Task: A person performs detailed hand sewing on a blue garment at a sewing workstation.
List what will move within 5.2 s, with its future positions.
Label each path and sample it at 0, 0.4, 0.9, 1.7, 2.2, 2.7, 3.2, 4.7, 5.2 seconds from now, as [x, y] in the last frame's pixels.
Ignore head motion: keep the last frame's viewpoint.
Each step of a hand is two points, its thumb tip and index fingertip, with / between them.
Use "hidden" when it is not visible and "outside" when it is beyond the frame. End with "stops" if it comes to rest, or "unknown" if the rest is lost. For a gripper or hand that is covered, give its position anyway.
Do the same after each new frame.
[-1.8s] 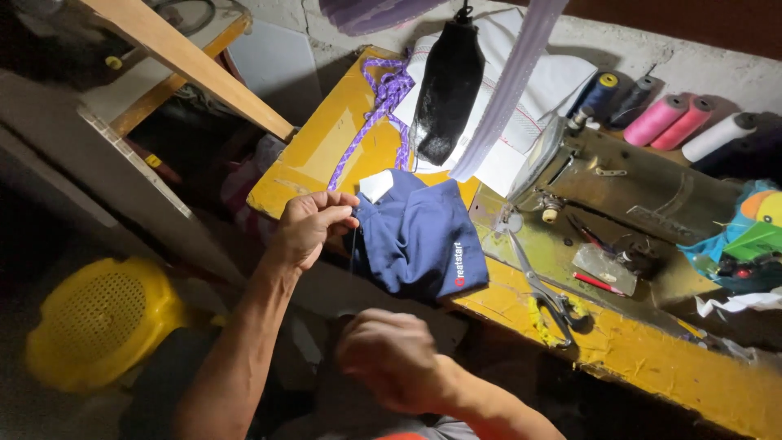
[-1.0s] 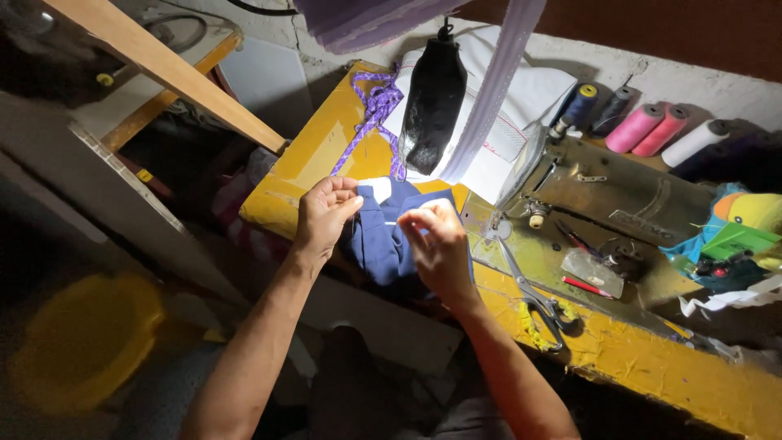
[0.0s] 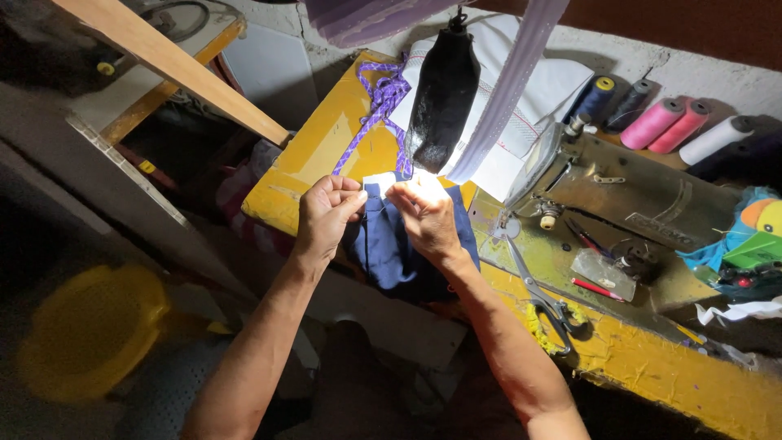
navy blue garment: [403, 244] [403, 246] [403, 247] [405, 249] [406, 251] [404, 253] [398, 256] [413, 245] [362, 268]
sewing needle with dark thread: [384, 198] [380, 199] [379, 201] [379, 204] [379, 206] hidden hidden [481, 219] [490, 259]
left hand: [365, 191]/[356, 184] [366, 194]/[356, 187] [366, 198]/[357, 190] [368, 201]/[360, 194] [371, 203]/[360, 195] [377, 201]/[362, 194] [374, 203]/[360, 197] [357, 203]/[352, 197] [322, 224]/[321, 210]
right hand: [391, 193]/[393, 198] [385, 195]/[385, 199] [385, 198]/[382, 201] [382, 205]/[383, 206] [384, 206]/[384, 206] [390, 208]/[389, 204] [379, 207]/[374, 212] [544, 206]/[539, 204] [459, 293]/[453, 282]

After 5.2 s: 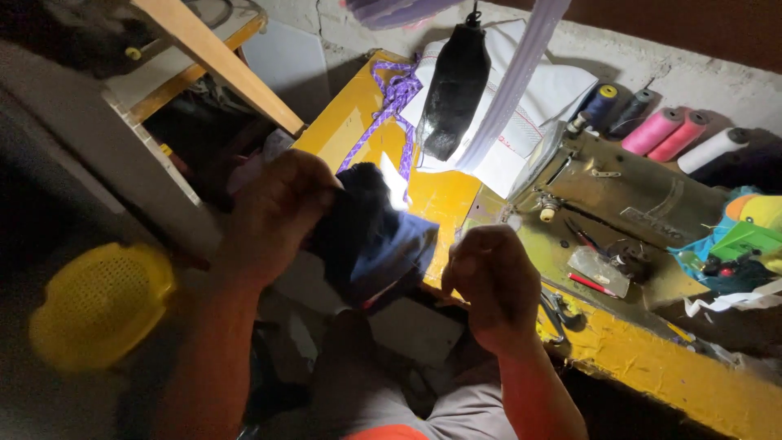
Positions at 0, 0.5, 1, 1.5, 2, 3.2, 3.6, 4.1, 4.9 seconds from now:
navy blue garment: [373, 238] [376, 363] [385, 365] [382, 382] [397, 376] [390, 391] stops
sewing needle with dark thread: [490, 244] [497, 284] [504, 327] hidden hidden [435, 333] [433, 333] [430, 339] [427, 343]
left hand: [339, 196]/[339, 183] [408, 313]/[412, 297] [418, 307]/[418, 303] [418, 316]/[414, 312] [428, 335]/[423, 329] [420, 327]/[419, 324] [422, 329]/[421, 324] [420, 333]/[418, 327] [421, 337]/[417, 330]
right hand: [462, 260]/[457, 251] [416, 302]/[418, 314] [531, 331]/[515, 312] [462, 334]/[433, 335] [358, 395]/[335, 396] [440, 335]/[440, 332] [439, 334]/[438, 331] [433, 336]/[433, 337] [429, 341]/[433, 339]

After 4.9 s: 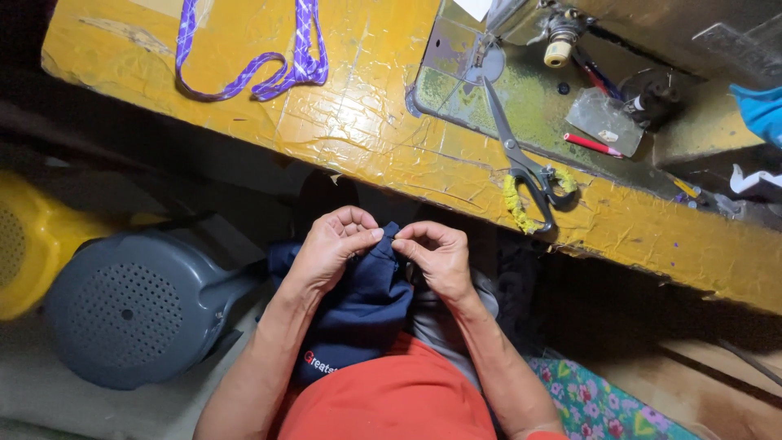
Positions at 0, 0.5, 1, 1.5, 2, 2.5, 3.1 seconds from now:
sewing needle with dark thread: [390, 241] [391, 236] [384, 232] [417, 227] [454, 222] [476, 221] hidden
left hand: [382, 234]/[376, 225] [382, 233]/[374, 224] [381, 233]/[375, 227] [381, 244]/[388, 227] [370, 238]/[362, 223] [367, 239]/[351, 227] [375, 240]/[374, 228]
right hand: [393, 239]/[396, 235] [396, 237]/[397, 226] [384, 241]/[380, 238] [476, 230]/[460, 230] [529, 227]/[513, 219] [558, 223]/[545, 214] [350, 354]/[348, 363]

